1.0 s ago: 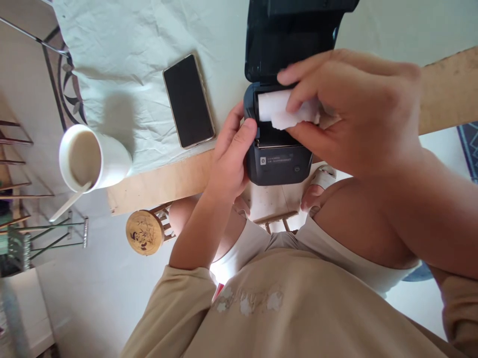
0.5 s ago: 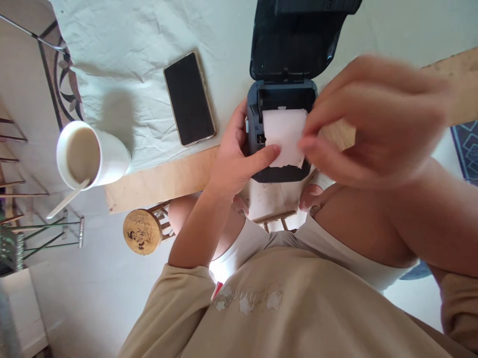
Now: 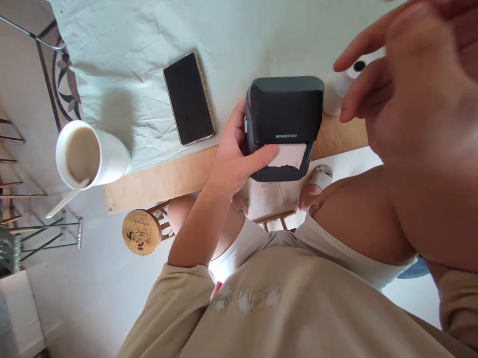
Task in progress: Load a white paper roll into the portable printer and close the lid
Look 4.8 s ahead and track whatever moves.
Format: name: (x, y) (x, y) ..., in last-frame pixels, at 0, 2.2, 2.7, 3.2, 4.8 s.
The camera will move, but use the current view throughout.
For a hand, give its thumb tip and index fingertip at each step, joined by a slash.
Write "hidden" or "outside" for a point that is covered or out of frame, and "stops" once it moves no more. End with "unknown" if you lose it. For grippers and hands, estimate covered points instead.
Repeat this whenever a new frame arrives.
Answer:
white paper roll with wide core: (287, 154) (290, 130) (344, 91) (448, 16) (448, 16)
white paper roll with narrow core: (344, 86) (344, 86) (344, 86) (344, 86) (367, 78)
left hand: (281, 146)/(270, 104) (254, 117)/(274, 121) (242, 111)/(265, 112) (244, 109)/(268, 110) (247, 109)/(268, 99)
right hand: (397, 26)/(355, 9) (301, 146)/(301, 118) unknown

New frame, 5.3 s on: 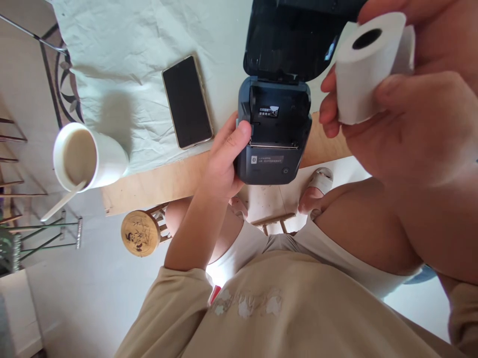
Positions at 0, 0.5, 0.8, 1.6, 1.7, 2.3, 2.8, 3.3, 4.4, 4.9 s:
black portable printer: (274, 132) (271, 134) (268, 137) (273, 133) (273, 133) (274, 135) (279, 132) (273, 134) (276, 137) (282, 141)
white paper roll with narrow core: (370, 68) (296, 105) (283, 110) (270, 136) (271, 136) (278, 140) (278, 163) (273, 171) (279, 133) (285, 135)
left hand: (238, 117)/(264, 112) (244, 121)/(261, 121) (247, 121)/(263, 124) (269, 144)/(256, 103) (271, 150)/(257, 100) (271, 153)/(255, 97) (273, 156)/(253, 94) (263, 134)/(259, 110) (247, 115)/(270, 112) (255, 121)/(276, 123)
right hand: (360, 99)/(344, 34) (294, 125)/(299, 88) (298, 120)/(295, 104) (274, 181)/(284, 173) (276, 184)/(283, 171) (290, 152)/(295, 133) (334, 94)/(311, 69) (277, 145)/(277, 83) unknown

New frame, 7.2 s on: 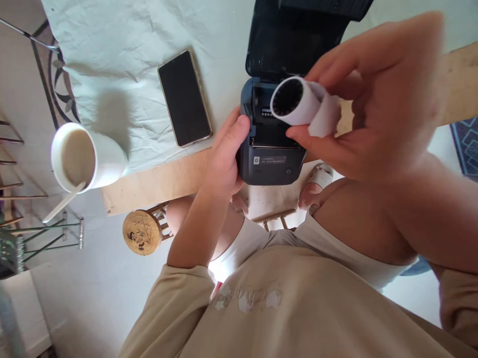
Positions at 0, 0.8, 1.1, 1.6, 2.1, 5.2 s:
white paper roll with wide core: (302, 103) (279, 129) (280, 129) (277, 158) (272, 161) (464, 19)
white paper roll with narrow core: hidden hidden (371, 55) (371, 55) (371, 55) (351, 70)
left hand: (247, 109)/(268, 109) (273, 139)/(265, 103) (268, 149)/(260, 107) (268, 146)/(262, 109) (255, 121)/(259, 105) (251, 115)/(272, 107)
right hand: (301, 126)/(299, 98) (298, 145)/(296, 133) unknown

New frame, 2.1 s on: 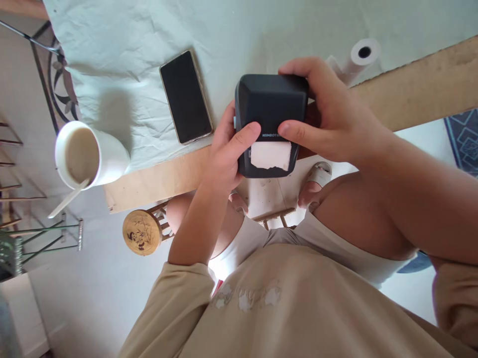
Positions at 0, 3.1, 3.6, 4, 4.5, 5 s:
black portable printer: (270, 125) (279, 131) stops
white paper roll with wide core: (270, 154) (442, 19) stops
white paper roll with narrow core: (357, 61) (345, 68) (388, 42) (293, 103) (279, 131) (280, 129)
left hand: (254, 116)/(258, 102) (250, 111)/(270, 103) (249, 108)/(271, 103) (251, 106)/(264, 94) (253, 114)/(273, 112) (274, 143)/(267, 100)
right hand: (278, 131)/(280, 78) (329, 93)/(331, 37) (366, 60)/outside (293, 121)/(299, 107) (288, 154)/(290, 155) (375, 27)/outside

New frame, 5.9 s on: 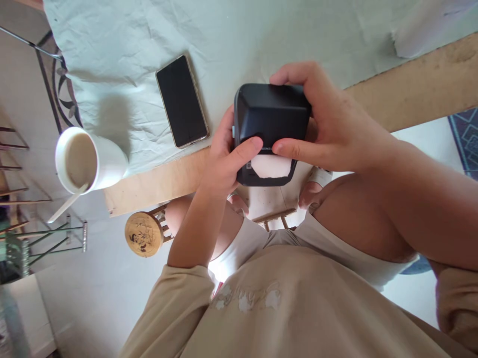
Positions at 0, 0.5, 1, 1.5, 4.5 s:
white paper roll with narrow core: (270, 164) (268, 163) (277, 114) (276, 117) hidden
left hand: (261, 128)/(257, 102) (230, 112)/(252, 112) (241, 113)/(262, 106) (245, 117)/(264, 97) (247, 122)/(262, 104)
right hand: (275, 150)/(270, 89) (284, 160)/(274, 96) (318, 66)/(305, 73) (295, 106)/(284, 98) unknown

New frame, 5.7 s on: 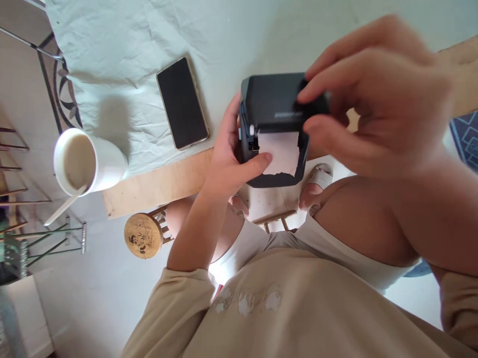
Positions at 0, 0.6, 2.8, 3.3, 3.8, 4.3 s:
white paper roll with wide core: (279, 147) (274, 168) (420, 56) (430, 42) (437, 32) (437, 32)
left hand: (272, 150)/(251, 91) (258, 127)/(259, 101) (227, 109)/(258, 111) (228, 107)/(262, 102) (231, 106)/(260, 102) (235, 109)/(261, 110)
right hand: (301, 141)/(291, 114) (281, 150)/(278, 82) unknown

